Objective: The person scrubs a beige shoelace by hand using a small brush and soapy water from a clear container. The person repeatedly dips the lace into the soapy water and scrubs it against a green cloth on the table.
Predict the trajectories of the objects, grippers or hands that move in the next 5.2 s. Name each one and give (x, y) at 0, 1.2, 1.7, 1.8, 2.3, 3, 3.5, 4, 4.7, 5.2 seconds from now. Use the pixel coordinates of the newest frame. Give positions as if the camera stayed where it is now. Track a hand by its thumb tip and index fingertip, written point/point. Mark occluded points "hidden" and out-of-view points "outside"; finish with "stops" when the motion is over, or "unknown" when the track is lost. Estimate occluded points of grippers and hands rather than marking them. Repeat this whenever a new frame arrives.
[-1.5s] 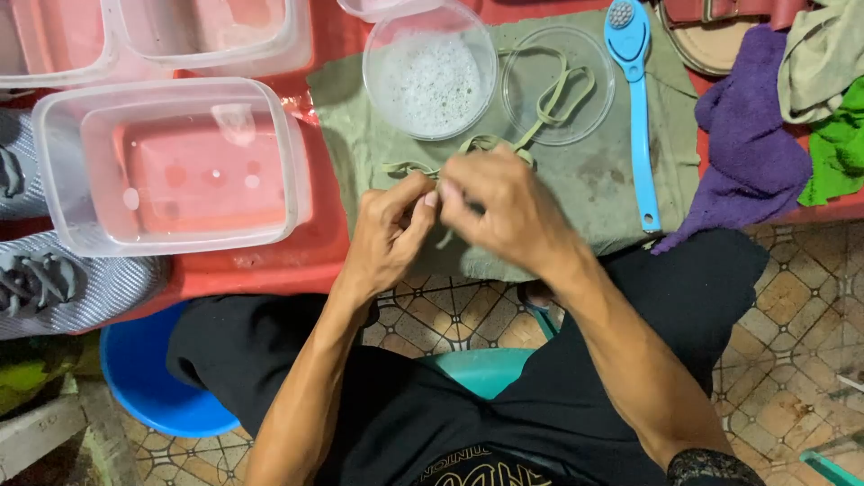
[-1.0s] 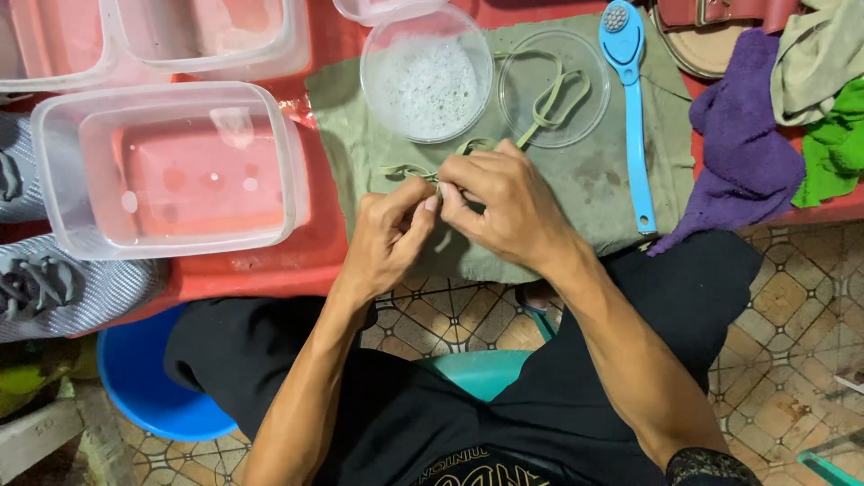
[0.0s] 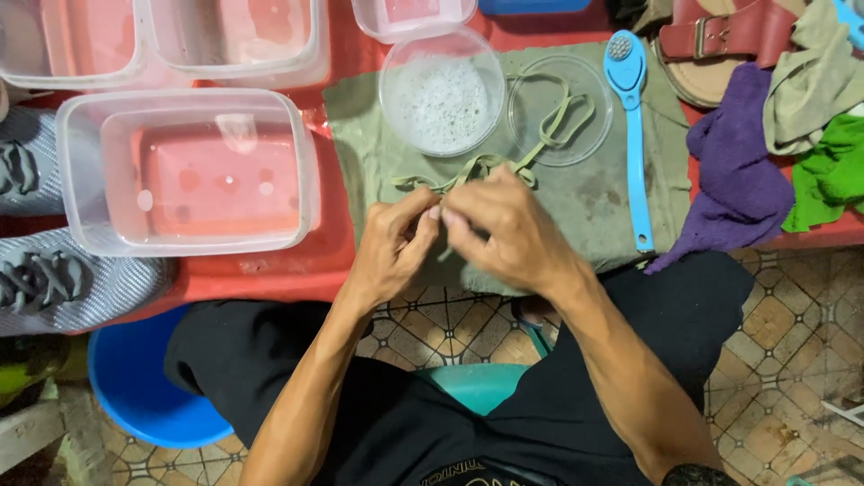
beige-green flat shoelace: (466, 173) (459, 172) (470, 167) (469, 168) (468, 170) (471, 168) (472, 166) (474, 167) (467, 206) (460, 195)
right hand: (445, 224)/(444, 219) (440, 214)/(440, 227) (452, 203)/(450, 214) (444, 213)/(449, 221) (443, 217)/(437, 230) (444, 220)/(436, 231) (448, 212)/(442, 218) (445, 200)/(452, 210) (452, 207)/(463, 219) (463, 205)/(475, 223)

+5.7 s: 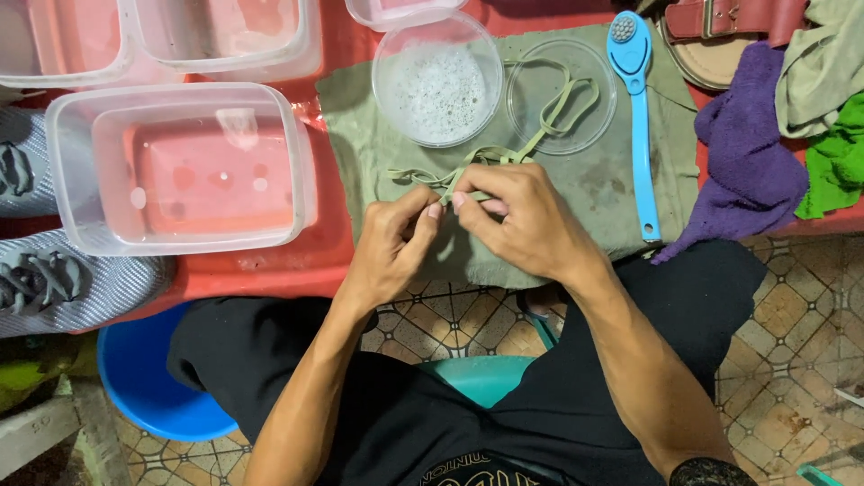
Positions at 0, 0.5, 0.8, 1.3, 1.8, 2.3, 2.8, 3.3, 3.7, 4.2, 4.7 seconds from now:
beige-green flat shoelace: (459, 175) (471, 163) stops
right hand: (448, 196)/(460, 216) (438, 211)/(447, 230) (447, 206)/(444, 226) (444, 198)/(458, 212) (441, 203)/(453, 217) (440, 197)/(454, 212) (443, 198)/(450, 211) (444, 193)/(453, 207) (443, 193)/(453, 211) (443, 189)/(456, 210) (448, 183)/(458, 206)

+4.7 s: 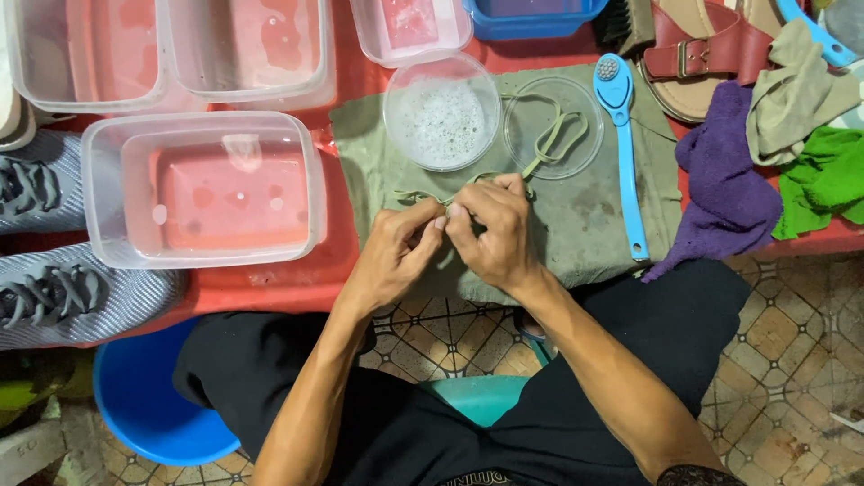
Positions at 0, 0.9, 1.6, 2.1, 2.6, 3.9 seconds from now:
beige-green flat shoelace: (473, 181) (471, 183) (473, 182) (473, 183) (456, 210) (484, 208)
left hand: (442, 219)/(444, 238) (441, 220)/(445, 239) (441, 221)/(448, 236) (443, 224)/(447, 241) (437, 221)/(452, 240) (427, 227)/(429, 224)
right hand: (453, 203)/(461, 224) (445, 228)/(457, 243) (444, 228)/(457, 244) (449, 228)/(459, 244) (463, 206)/(473, 226) (541, 199)/(537, 195)

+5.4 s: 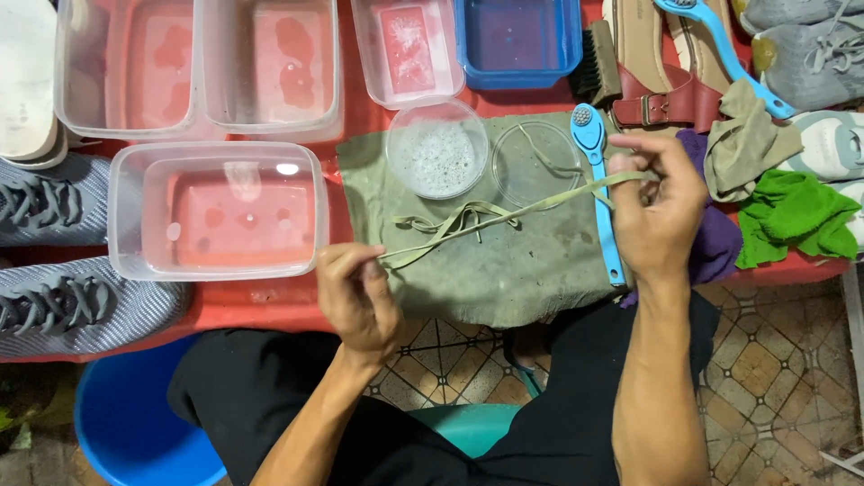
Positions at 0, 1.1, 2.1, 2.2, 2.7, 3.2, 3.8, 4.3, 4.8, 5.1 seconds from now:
beige-green flat shoelace: (497, 220) (461, 241) (438, 243) (441, 237) (517, 202) (530, 182) (518, 183) (427, 255) (440, 268) (447, 246)
left hand: (367, 256)/(378, 245) (440, 253)/(451, 241) (428, 249)/(423, 248) (422, 249)/(422, 249) (409, 241)/(407, 221) (410, 244)/(413, 227) (417, 243)/(420, 231) (435, 273)/(428, 254) (434, 287)/(428, 278) (433, 260)/(437, 268)
right hand: (617, 156)/(613, 139) (479, 241)/(467, 238) (444, 252)/(444, 243) (448, 246)/(446, 236) (537, 97)/(536, 91) (527, 37)/(530, 39) (543, 45)/(545, 40) (436, 252)/(435, 251) (453, 263)/(450, 270) (461, 247)/(458, 254)

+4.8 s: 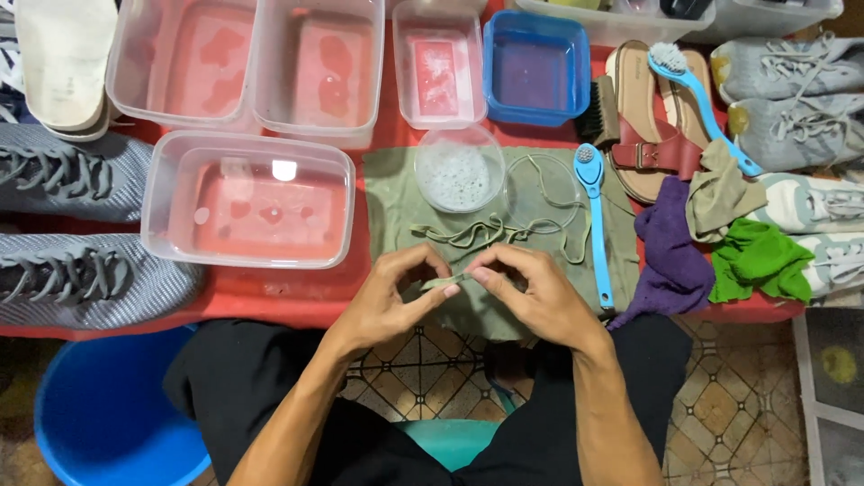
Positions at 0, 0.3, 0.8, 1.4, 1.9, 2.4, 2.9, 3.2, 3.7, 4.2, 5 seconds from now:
beige-green flat shoelace: (462, 270) (467, 252) (472, 252) (465, 244) (463, 240) (461, 239) (460, 241) (459, 242) (456, 239) (462, 234) (470, 228)
left hand: (455, 287)/(450, 279) (454, 263)/(456, 271) (462, 255)/(469, 267) (459, 256)/(464, 265) (455, 250)/(463, 257) (453, 254)/(459, 261) stops
right hand: (474, 267)/(469, 274) (480, 254)/(476, 260) (479, 248)/(480, 259) (466, 244)/(467, 256) (468, 242)/(467, 253) (463, 251)/(462, 265) (458, 256)/(464, 269) (462, 243)/(466, 261) (461, 247)/(466, 267) (451, 266)/(461, 281) (457, 249)/(458, 265)

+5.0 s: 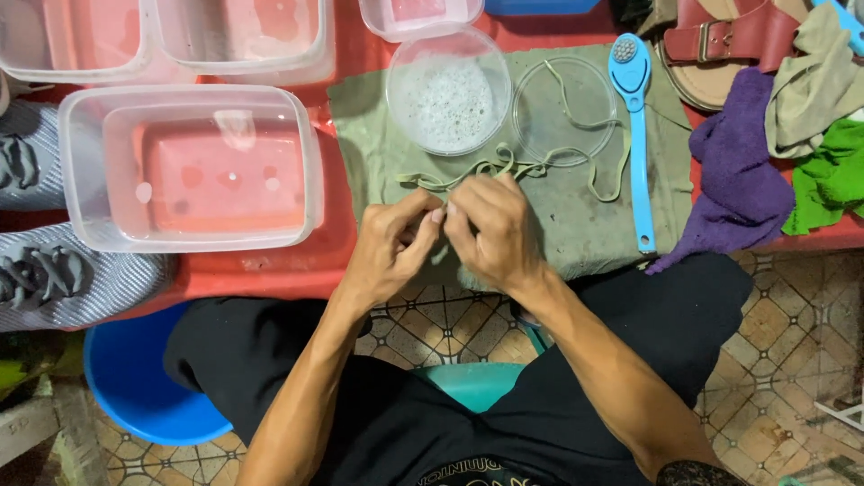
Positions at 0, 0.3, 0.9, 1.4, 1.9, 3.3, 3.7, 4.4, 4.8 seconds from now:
beige-green flat shoelace: (466, 175) (466, 174) (472, 171) (474, 169) (449, 200) (472, 173) (469, 174) (454, 195) (451, 193)
right hand: (450, 204)/(455, 222) (454, 213)/(454, 228) (452, 210)/(455, 225) (451, 201)/(461, 221) (460, 194)/(460, 215) (445, 216)/(455, 231) (439, 223)/(449, 234) (454, 191)/(462, 210) (453, 190)/(456, 200)

